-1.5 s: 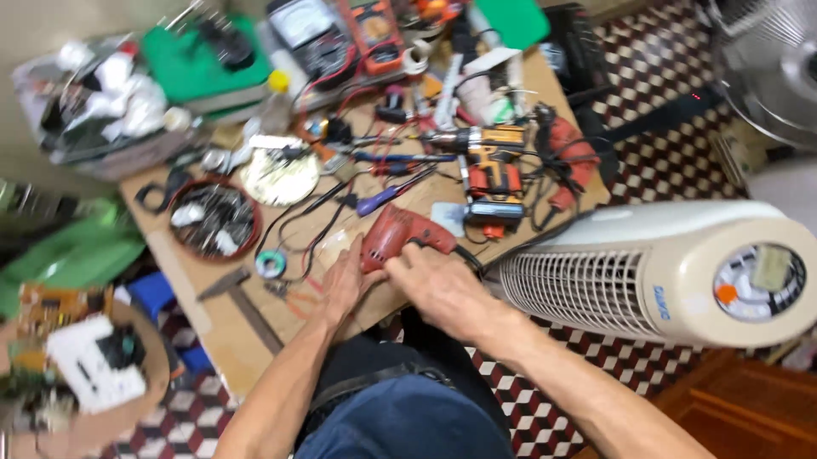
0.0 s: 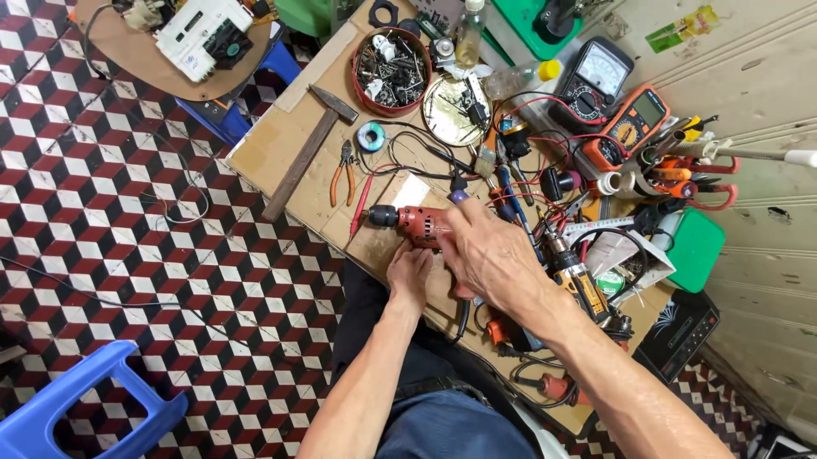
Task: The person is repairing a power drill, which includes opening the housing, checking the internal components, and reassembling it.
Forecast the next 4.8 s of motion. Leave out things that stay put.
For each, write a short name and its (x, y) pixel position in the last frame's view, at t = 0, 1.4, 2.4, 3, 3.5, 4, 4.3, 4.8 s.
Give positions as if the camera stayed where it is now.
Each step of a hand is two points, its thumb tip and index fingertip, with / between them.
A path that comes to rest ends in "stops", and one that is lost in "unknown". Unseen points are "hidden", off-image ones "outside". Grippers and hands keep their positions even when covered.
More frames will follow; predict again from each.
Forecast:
red corded power drill with black chuck: (429, 229) (426, 231) (445, 235) (451, 249) (455, 246) (455, 248) (459, 238) (451, 243)
red-handled screwdriver: (451, 249) (448, 253) (530, 224) stops
left hand: (410, 251)/(411, 238) (443, 233)/(411, 234) (451, 228)/(416, 228) (460, 244)/(424, 230) (466, 241)/(425, 232) (466, 236)/(421, 235) (459, 237)/(430, 232) (458, 239)/(435, 212)
right hand: (447, 246)/(440, 223) (451, 289)/(433, 260) (474, 281)/(483, 258) (534, 249)/(533, 245) (529, 256)/(533, 240) (444, 280)/(478, 273) (465, 275)/(468, 278) (475, 272)/(446, 297)

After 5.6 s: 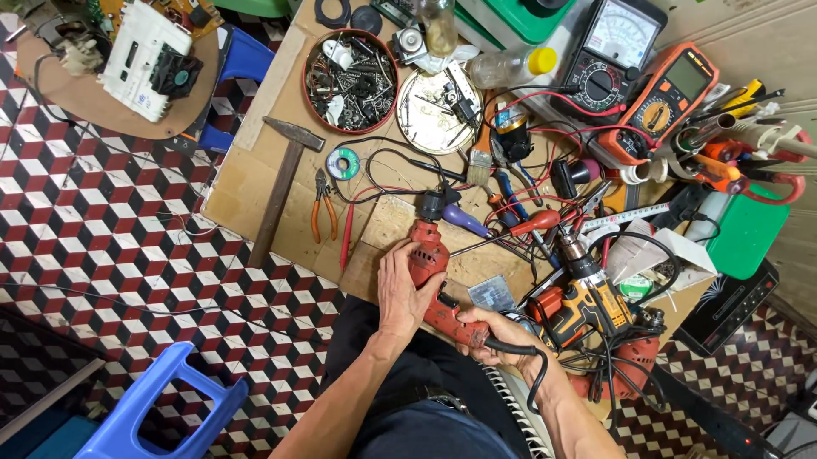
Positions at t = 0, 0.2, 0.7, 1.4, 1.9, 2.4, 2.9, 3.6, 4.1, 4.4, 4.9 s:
red corded power drill with black chuck: (431, 273) (432, 272) (425, 276) (425, 272) (423, 277) (424, 271) (419, 268) (420, 261) (409, 274) (409, 271) (410, 266)
purple-handled screwdriver: (477, 228) (477, 228) (477, 228) (477, 228) (477, 228) (456, 217) (524, 243) (500, 260) (486, 280) (480, 275) (479, 270)
left hand: (443, 277)/(415, 242) (442, 277)/(414, 242) (436, 280)/(408, 247) (434, 276)/(412, 252) (434, 280)/(408, 252) (439, 278)/(413, 247) (426, 276)/(409, 246) (441, 270)/(404, 246) (421, 278)/(401, 245) stops
right hand: (465, 315)/(461, 335) (459, 315)/(444, 324) (446, 321)/(431, 324) (432, 318)/(428, 335) (497, 284)/(490, 278) (462, 228)/(465, 214) (535, 242)/(554, 230) (516, 254)/(525, 253) (497, 297)/(493, 270) (485, 283)/(483, 289) (480, 277)/(486, 274)

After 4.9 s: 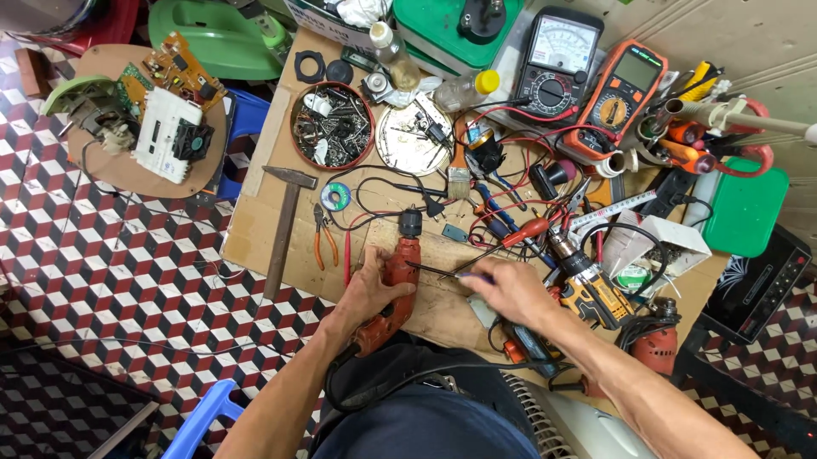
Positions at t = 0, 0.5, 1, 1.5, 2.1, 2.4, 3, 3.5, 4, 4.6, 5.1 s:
right hand: (464, 282)/(473, 278) (500, 270)/(499, 262) (495, 265)/(492, 258) (494, 264)/(490, 249) (493, 258)/(491, 273) (491, 264)/(489, 267) (494, 263)/(489, 257) (491, 264)/(488, 265) (485, 281)/(488, 266) (465, 281)/(474, 272) (450, 277)/(459, 275)

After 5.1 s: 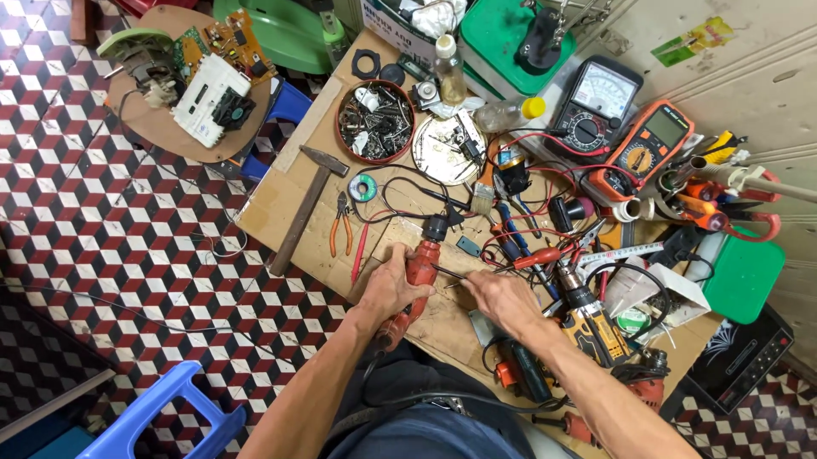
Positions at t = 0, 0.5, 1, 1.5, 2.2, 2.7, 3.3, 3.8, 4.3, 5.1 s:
red corded power drill with black chuck: (417, 274) (420, 272) (419, 269) (422, 272) (447, 288) (448, 281) (449, 284) (454, 306) (450, 307) (426, 294)
purple-handled screwdriver: (483, 287) (490, 289) (491, 294) (488, 285) (529, 343) (511, 359) (550, 384) (481, 358) (495, 319) (449, 308)
left hand: (432, 292)/(410, 255) (433, 296)/(413, 258) (432, 295)/(412, 246) (436, 298)/(417, 254) (465, 301)/(429, 256) (461, 306)/(431, 255) (459, 303)/(433, 255) (420, 303)/(407, 280) (442, 369)/(412, 336) (435, 361)/(426, 348)
right hand: (467, 285)/(474, 286) (456, 281)/(465, 284) (453, 284)/(465, 286) (451, 276)/(468, 299) (509, 308)/(507, 325) (497, 347)/(507, 346) (544, 359)/(529, 354) (464, 342)/(453, 328) (491, 327)/(496, 305) (448, 317)/(444, 290)

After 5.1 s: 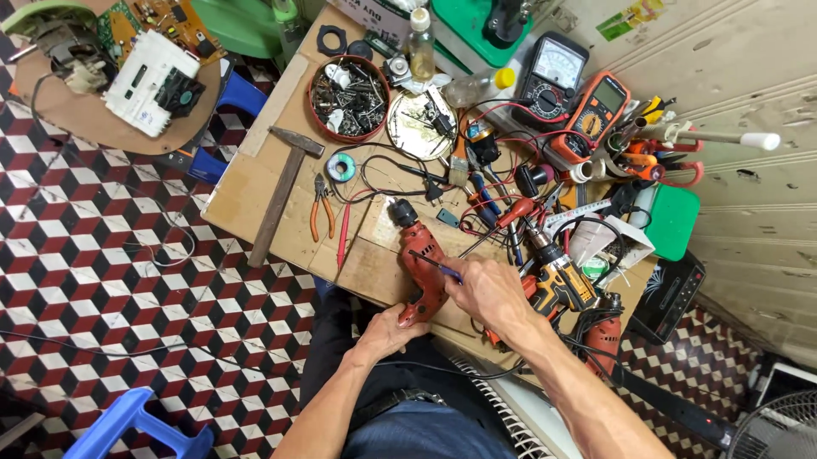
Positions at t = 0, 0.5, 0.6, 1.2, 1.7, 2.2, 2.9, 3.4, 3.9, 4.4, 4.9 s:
red corded power drill with black chuck: (424, 263) (413, 262) (415, 262) (414, 258) (413, 252) (410, 249) (418, 252) (413, 253) (417, 251) (421, 254) (424, 255)
purple-handled screwdriver: (449, 272) (437, 259) (438, 259) (441, 261) (441, 252) (437, 254) (443, 252) (441, 255) (440, 258) (442, 257) (483, 247)
left hand: (429, 330)/(415, 321) (426, 328)/(410, 319) (425, 329)/(409, 316) (420, 328)/(406, 312) (421, 325)/(406, 309) (423, 325)/(413, 313) (424, 323)/(408, 315) (424, 323)/(411, 314) (427, 324)/(411, 316) (429, 324)/(412, 314) (413, 316)/(389, 304)
right hand: (450, 280)/(442, 256) (436, 271)/(439, 271) (443, 274)/(445, 272) (445, 266)/(451, 267) (428, 255)/(430, 250) (448, 263)/(434, 245) (430, 256)/(433, 252) (449, 262)/(431, 242) (442, 266)/(445, 261) (435, 262)/(438, 257) (481, 253)/(482, 239)

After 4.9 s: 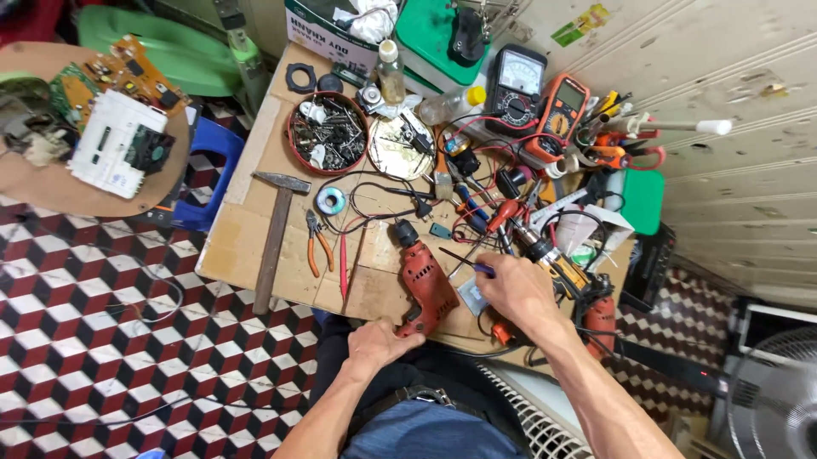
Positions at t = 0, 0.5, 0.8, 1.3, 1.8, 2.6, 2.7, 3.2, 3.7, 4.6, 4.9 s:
purple-handled screwdriver: (480, 266) (468, 269) (465, 269) (452, 259) (450, 251) (457, 250) (456, 249) (457, 245) (458, 248) (448, 268) (444, 265)
left hand: (421, 339)/(393, 330) (436, 281)/(395, 260) (437, 281)/(403, 256) stops
right hand: (481, 273)/(477, 258) (470, 275)/(469, 260) (468, 275)/(465, 259) (459, 268)/(455, 261) (460, 252)/(462, 260) (464, 252)/(461, 253) (455, 248)/(451, 239) (469, 252)/(456, 241) (454, 249)/(459, 245) (451, 278)/(445, 264) (446, 279)/(445, 265)

